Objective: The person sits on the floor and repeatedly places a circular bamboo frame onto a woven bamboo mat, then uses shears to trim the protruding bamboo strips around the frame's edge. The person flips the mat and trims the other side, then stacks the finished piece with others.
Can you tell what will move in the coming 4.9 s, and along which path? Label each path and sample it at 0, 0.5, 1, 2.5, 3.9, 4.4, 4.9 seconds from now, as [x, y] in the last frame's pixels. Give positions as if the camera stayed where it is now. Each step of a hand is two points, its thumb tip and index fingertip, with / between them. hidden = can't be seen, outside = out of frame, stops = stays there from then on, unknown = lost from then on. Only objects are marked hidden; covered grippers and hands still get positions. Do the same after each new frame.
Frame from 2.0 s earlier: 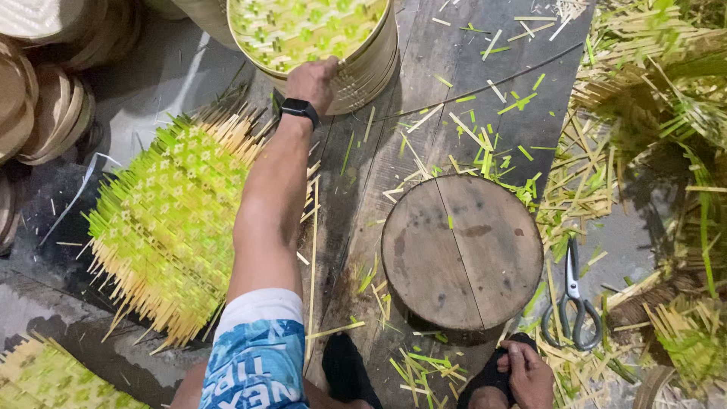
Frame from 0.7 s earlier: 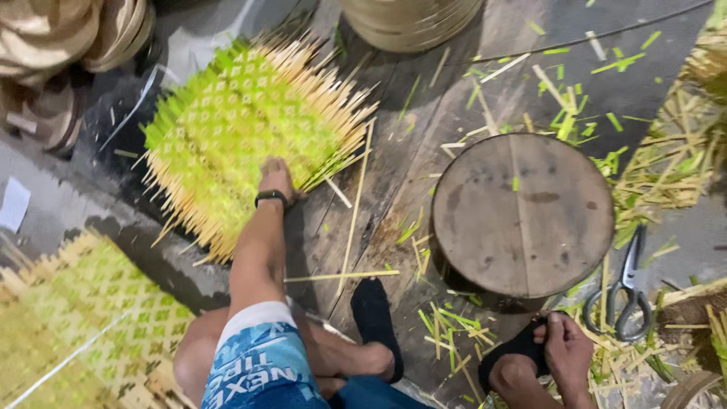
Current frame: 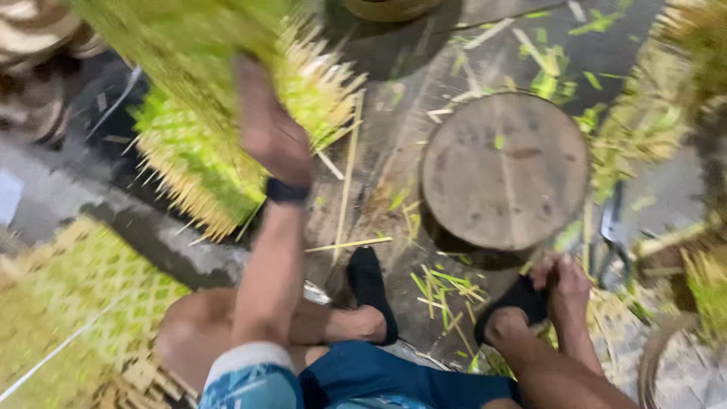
green woven bamboo mat: [199, 62] [525, 172] [530, 158] [525, 168] [521, 157] [538, 165] [574, 175]
thin bamboo hoop: hidden hidden hidden outside outside outside [701, 138]
left hand: [272, 106]/[263, 81] [466, 273]/[483, 247] [442, 193]/[418, 152] [449, 242]/[481, 197] [448, 238]/[478, 189] [496, 207]/[496, 159] [528, 90]/[543, 107]
right hand: [565, 256]/[543, 260] [594, 256]/[598, 256] [529, 222]/[581, 210] outside outside outside outside

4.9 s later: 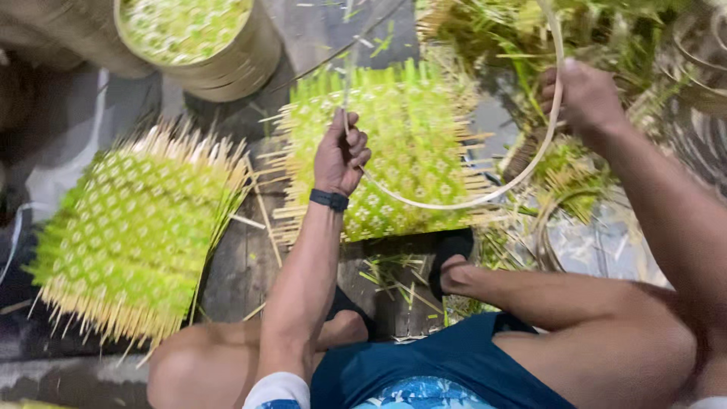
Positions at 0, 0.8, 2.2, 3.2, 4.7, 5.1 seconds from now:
thin bamboo hoop: [452, 97] [490, 215] [485, 169] [491, 208] [436, 156] [387, 116]
left hand: [336, 110]/[354, 117] [376, 117]/[393, 175] [382, 112]/[389, 144] [381, 103]/[410, 168] [322, 123]/[325, 159] [269, 114]/[291, 129]
right hand: [563, 55]/[540, 74] [408, 154]/[442, 149] [427, 106]/[483, 99] [405, 154]/[443, 136] [470, 66]/[491, 54] [478, 114]/[473, 120]

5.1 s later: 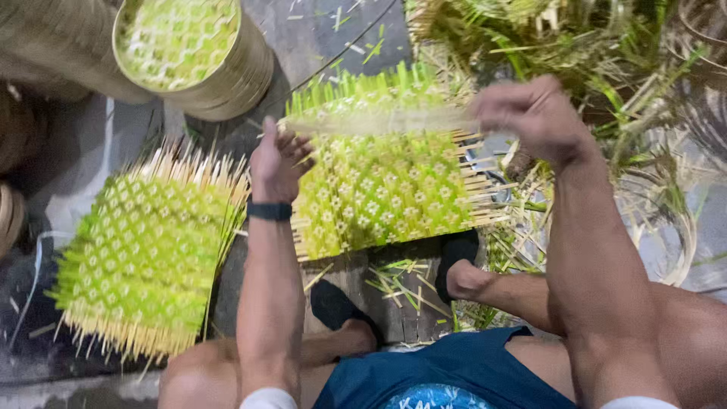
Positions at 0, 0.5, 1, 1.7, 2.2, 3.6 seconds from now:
thin bamboo hoop: [381, 119] [382, 93] [404, 150] [396, 132] [379, 109] [390, 151]
left hand: [264, 124]/[286, 138] [270, 134]/[293, 126] [296, 155]/[309, 178] [285, 148]/[298, 163] [281, 148]/[293, 168] [324, 161]/[318, 162]
right hand: [471, 113]/[467, 119] [504, 92]/[473, 94] [470, 69]/[473, 100] [505, 84]/[494, 118] [502, 82]/[479, 107] [459, 136]/[460, 134]

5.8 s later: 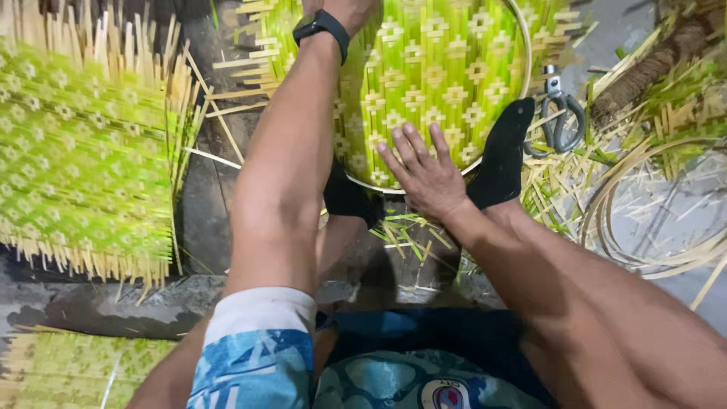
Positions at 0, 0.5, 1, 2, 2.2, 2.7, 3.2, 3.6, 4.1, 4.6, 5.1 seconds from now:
green woven bamboo mat: [426, 80] [428, 66] [407, 106] [390, 96] [386, 99] [394, 129] [384, 121] [395, 128] [398, 127] [412, 128] [388, 74]
thin bamboo hoop: [426, 82] [426, 67] [409, 112] [393, 96] [387, 100] [404, 119] [401, 112] [408, 116] [413, 112] [425, 119] [388, 78]
right hand: [398, 179]/[382, 144] [376, 183]/[370, 158] outside [485, 10]/[475, 36] [506, 5]/[472, 31] outside/[345, 5] [301, 15]/[365, 20] [290, 27]/[323, 6] [276, 83]/[326, 54] [288, 84]/[324, 47] [655, 155]/[696, 139]

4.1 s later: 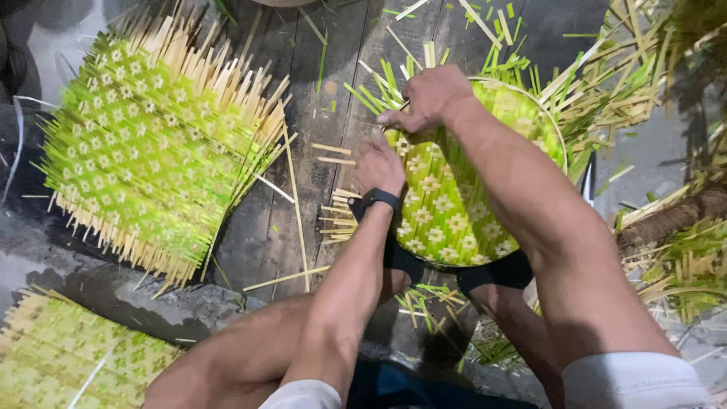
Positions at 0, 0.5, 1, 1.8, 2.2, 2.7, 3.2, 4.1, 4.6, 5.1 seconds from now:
green woven bamboo mat: [460, 182] [468, 185] [459, 138] [499, 93] [469, 166] [475, 170] [465, 187] [465, 167] [457, 173] [457, 175]
thin bamboo hoop: [475, 173] [481, 181] [459, 140] [496, 100] hidden hidden hidden hidden hidden hidden
round wooden mold: hidden hidden hidden [502, 114] [478, 167] [485, 174] [472, 191] [473, 170] [466, 178] [465, 179]
metal shears: [588, 182] [588, 182] [588, 182] [588, 182] [588, 182] [588, 182] [588, 182] [600, 219] [593, 215] [621, 209]
left hand: [377, 130]/[373, 147] [377, 134]/[378, 149] [333, 143]/[339, 158] [331, 125]/[356, 114] [362, 133]/[368, 129] [466, 245]/[475, 218] [445, 234]/[455, 213] [504, 207]/[499, 153] [511, 208]/[494, 157] [506, 211]/[491, 160]
right hand: [379, 125]/[420, 112] [388, 128]/[421, 107] [693, 256]/outside [671, 172]/[626, 169] [617, 187]/[597, 181] [499, 160]/[494, 116] [495, 170]/[498, 128] [586, 246]/[591, 242] [568, 222]/[563, 229] [592, 222]/[590, 230]

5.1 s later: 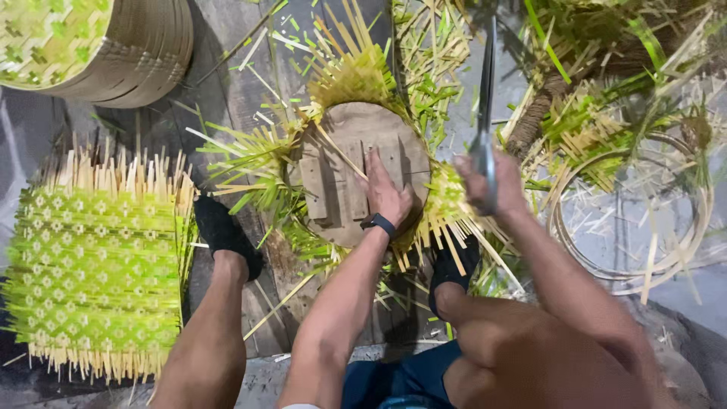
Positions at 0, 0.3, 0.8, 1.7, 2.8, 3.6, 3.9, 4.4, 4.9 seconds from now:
green woven bamboo mat: [361, 173] [369, 169] [372, 174] [369, 178] [377, 185] [372, 187] [369, 190] [369, 190] [365, 185]
round wooden mold: [361, 173] [368, 168] [371, 171] [370, 178] [378, 184] [374, 184] [371, 187] [371, 190] [367, 183]
metal shears: [484, 142] [451, 153] [439, 128] [446, 123] [469, 122] [441, 142] [463, 120] [440, 136] [441, 125]
left hand: [410, 185]/[373, 148] [411, 199]/[385, 150] [410, 205]/[387, 154] [387, 225]/[399, 179] [369, 230]/[392, 216] [414, 164]/[343, 152] [407, 149]/[343, 155] [418, 166]/[351, 154] [425, 186]/[366, 152]
right hand: [459, 163]/[468, 170] [456, 168]/[477, 154] [457, 137]/[480, 128] [458, 136]/[482, 128] [469, 129]/[494, 120] [447, 159]/[455, 152] [469, 140]/[478, 130] [461, 140]/[479, 139] [465, 132]/[481, 133]

